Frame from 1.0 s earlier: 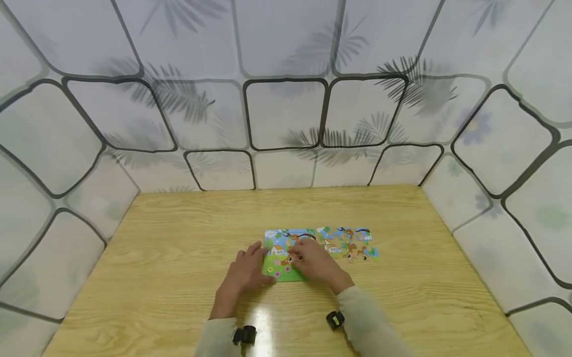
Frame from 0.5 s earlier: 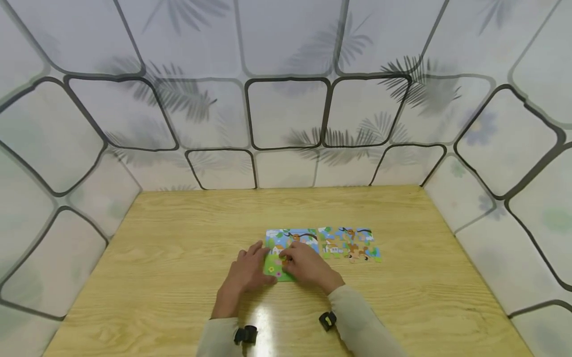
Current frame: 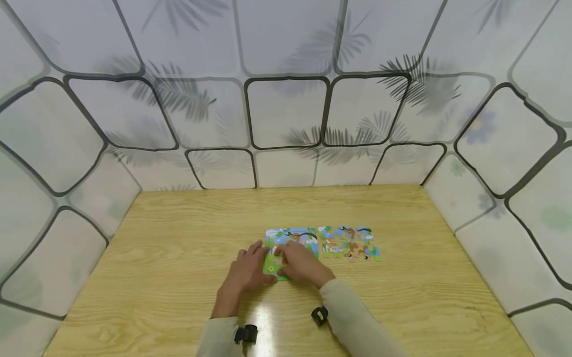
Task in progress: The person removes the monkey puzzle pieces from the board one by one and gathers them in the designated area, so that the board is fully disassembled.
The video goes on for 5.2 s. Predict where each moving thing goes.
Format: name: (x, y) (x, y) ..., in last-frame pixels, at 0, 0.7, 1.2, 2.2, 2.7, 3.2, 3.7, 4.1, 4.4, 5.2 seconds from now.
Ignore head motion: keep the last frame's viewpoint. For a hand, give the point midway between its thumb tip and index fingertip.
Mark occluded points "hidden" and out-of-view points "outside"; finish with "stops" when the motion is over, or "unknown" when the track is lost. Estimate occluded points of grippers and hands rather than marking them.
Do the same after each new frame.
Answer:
green puzzle piece with flowers: (272, 266) (272, 264) (280, 258) (331, 266) (332, 272) stops
puzzle piece with monkey face: (293, 267) (293, 267) (293, 267) (293, 267) (293, 267) (293, 267) (293, 267) (291, 265) (291, 264) (304, 257)
right hand: (275, 265) (275, 261) (284, 247) (331, 255) (329, 258) (301, 262) (294, 266) (294, 266) (294, 265) (310, 253)

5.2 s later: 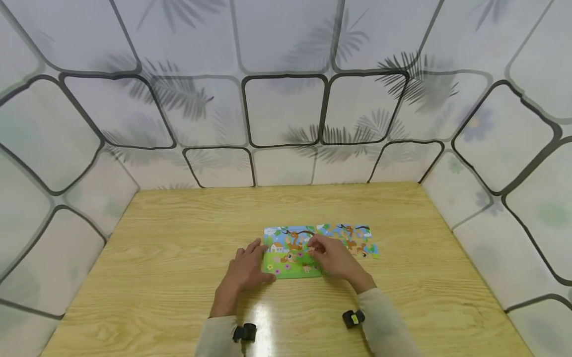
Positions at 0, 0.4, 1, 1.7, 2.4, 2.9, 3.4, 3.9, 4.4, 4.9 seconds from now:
puzzle piece with monkey face: (302, 255) (333, 253) (352, 261) (347, 268) stops
green corner puzzle piece: (311, 269) (311, 269) (311, 269) (311, 269) (311, 269) (311, 269) (310, 262) (309, 260) (328, 259) (353, 262)
right hand: (308, 251) (335, 247) (353, 256) (351, 259) (311, 260) (306, 260) (308, 265) (309, 260) (331, 256) (353, 255)

